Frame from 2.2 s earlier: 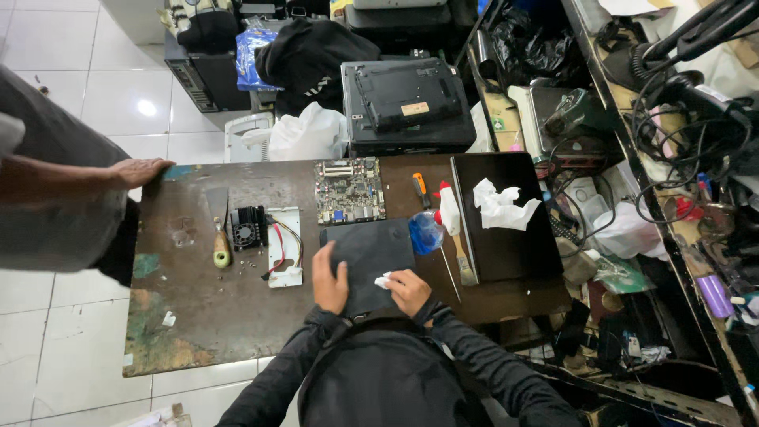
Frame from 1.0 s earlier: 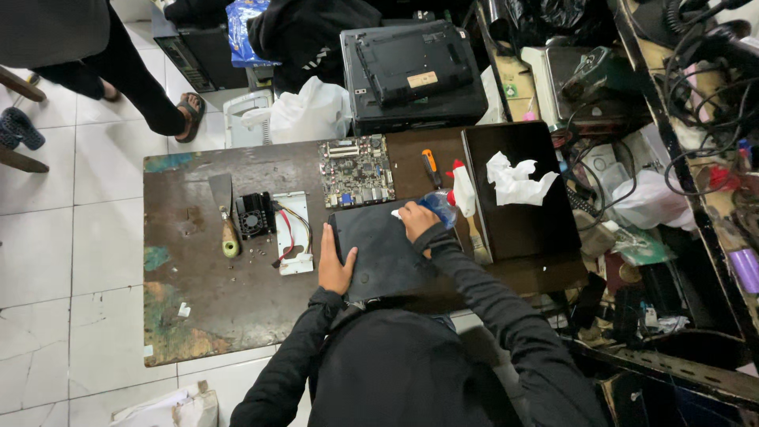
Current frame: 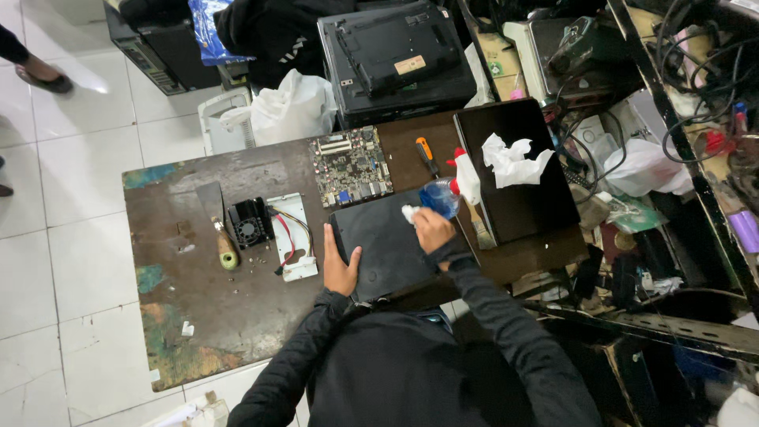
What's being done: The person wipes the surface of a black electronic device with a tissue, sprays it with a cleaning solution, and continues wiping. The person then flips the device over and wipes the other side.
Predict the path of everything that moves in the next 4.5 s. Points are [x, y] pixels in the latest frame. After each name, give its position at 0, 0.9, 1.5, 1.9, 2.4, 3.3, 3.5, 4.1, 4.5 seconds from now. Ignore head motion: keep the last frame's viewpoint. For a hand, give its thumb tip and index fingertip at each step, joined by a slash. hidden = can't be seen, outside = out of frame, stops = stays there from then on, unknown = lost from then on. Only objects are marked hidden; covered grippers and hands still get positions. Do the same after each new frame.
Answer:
small crumpled white tissue: [409, 213] [393, 197] [374, 199] [349, 225] [328, 228] [332, 249] [346, 295] [340, 299] [330, 216]
left hand: [359, 249]/[329, 225] [349, 249]/[319, 228] [339, 249]/[327, 230] [331, 249]/[325, 229] [324, 251]/[321, 233] [371, 307]/[325, 260] [374, 304]/[323, 260] [369, 303]/[320, 257] [369, 308]/[321, 259]
right hand: [417, 222]/[413, 218] [399, 202]/[394, 197] [377, 206]/[373, 200] [357, 230]/[350, 228] [334, 232]/[331, 233] [343, 254]/[338, 248] [355, 302]/[351, 298] [343, 309]/[342, 301] [337, 219]/[335, 217]

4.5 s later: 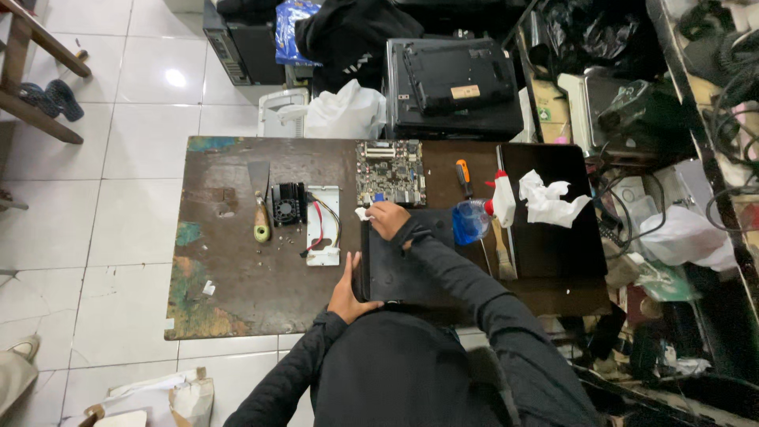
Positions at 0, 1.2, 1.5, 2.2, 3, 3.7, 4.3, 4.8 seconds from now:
small crumpled white tissue: [363, 213] [396, 216] [374, 235] [378, 242] [395, 299] [382, 290] [440, 282] [442, 223]
left hand: [382, 306]/[348, 250] [379, 303]/[350, 252] [383, 301]/[358, 256] [386, 302]/[363, 259] [389, 300]/[362, 255] [388, 300]/[364, 251] [382, 274]/[362, 248] [383, 277]/[363, 246]
right hand: [369, 218]/[368, 215] [398, 223]/[396, 218] [381, 244]/[378, 237] [385, 245]/[382, 244] [402, 304]/[396, 305] [390, 298]/[387, 296] [444, 292]/[440, 288] [447, 229]/[445, 225]

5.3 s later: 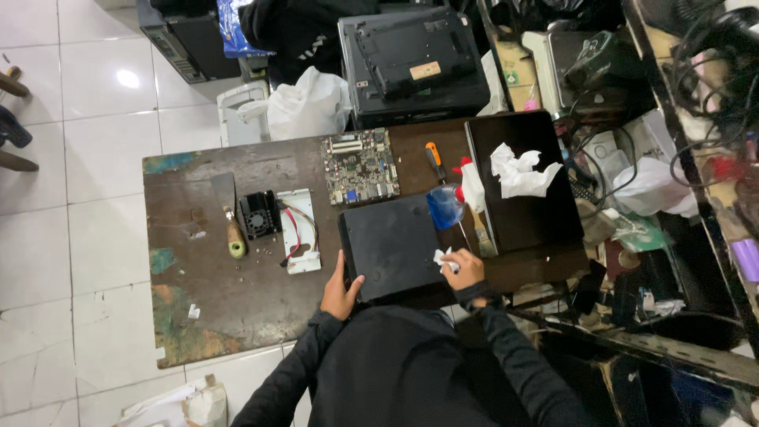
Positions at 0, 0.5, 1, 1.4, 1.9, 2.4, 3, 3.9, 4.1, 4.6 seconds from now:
small crumpled white tissue: [442, 257] [394, 247] [393, 234] [403, 199] [399, 199] [402, 199] [375, 215] [360, 277] [385, 225] [404, 234]
right hand: [443, 265]/[441, 260] [399, 256]/[395, 252] [401, 243]/[397, 241] [404, 209]/[405, 202] [403, 205]/[403, 203] [399, 205]/[401, 196] [376, 219]/[377, 221] [360, 279]/[362, 279] [390, 228]/[391, 229] [410, 240]/[412, 241]

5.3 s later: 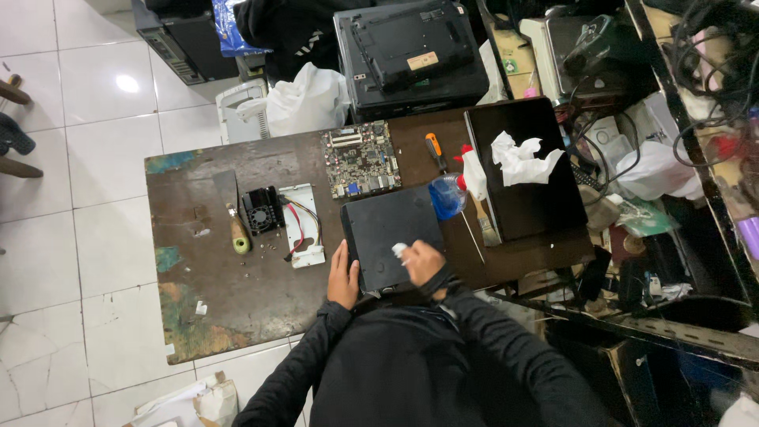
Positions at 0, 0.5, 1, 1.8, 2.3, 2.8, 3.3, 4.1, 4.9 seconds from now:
small crumpled white tissue: [400, 250] [377, 266] [383, 260] [362, 271] [359, 263] [367, 260] [367, 252] [393, 267] [370, 261]
left hand: [358, 263]/[347, 241] [357, 262]/[347, 240] [356, 262]/[346, 240] [354, 263]/[344, 239] [353, 264]/[337, 237] [356, 261]/[343, 237] [355, 261]/[344, 237] [360, 245]/[341, 224] [359, 244]/[341, 223]
right hand: [403, 259]/[405, 257] [383, 272]/[382, 270] [387, 268]/[388, 265] [366, 277]/[367, 275] [360, 271]/[362, 268] [370, 266]/[371, 262] [369, 260]/[369, 257] [394, 275]/[393, 271] [381, 271]/[372, 269]

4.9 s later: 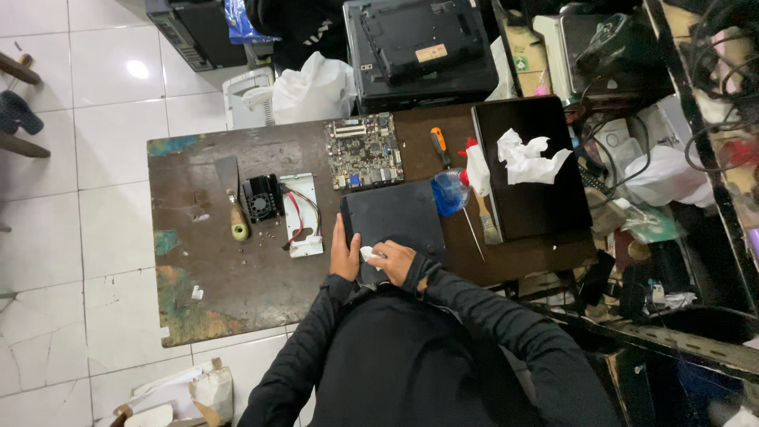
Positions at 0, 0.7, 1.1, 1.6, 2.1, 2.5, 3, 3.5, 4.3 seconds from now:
small crumpled white tissue: [368, 254] [385, 265] [375, 271] [376, 272] [383, 267] [374, 269] [364, 266] [389, 270] [425, 249]
right hand: [378, 264]/[370, 261] [388, 275]/[381, 266] [376, 278]/[372, 272] [378, 278]/[377, 271] [382, 273]/[380, 266] [373, 271]/[376, 267] [365, 265]/[366, 263] [387, 273]/[388, 270] [427, 251]/[426, 248]

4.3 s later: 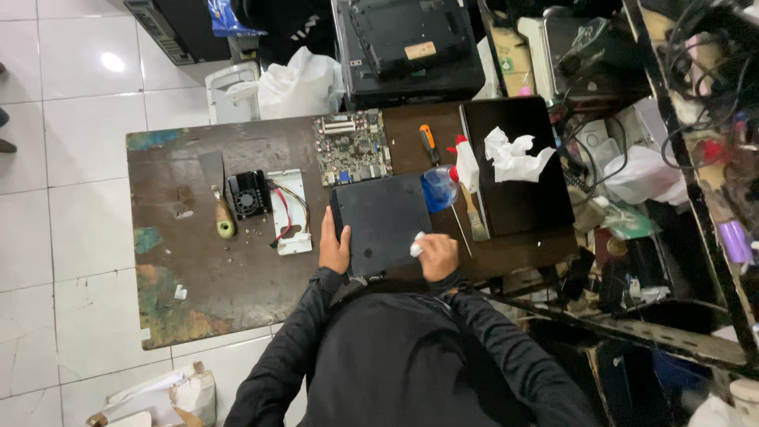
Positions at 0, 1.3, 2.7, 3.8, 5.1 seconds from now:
small crumpled white tissue: [416, 246] [413, 256] [415, 239] [452, 274] [412, 264]
left hand: [349, 229]/[330, 207] [337, 230]/[325, 207] [337, 232]/[322, 213] [412, 271]/[416, 243] [411, 254]/[411, 246]
right hand: [418, 248]/[417, 244] [412, 259]/[412, 254] [414, 240]/[418, 234] [448, 270]/[451, 266] [411, 276]/[415, 250]

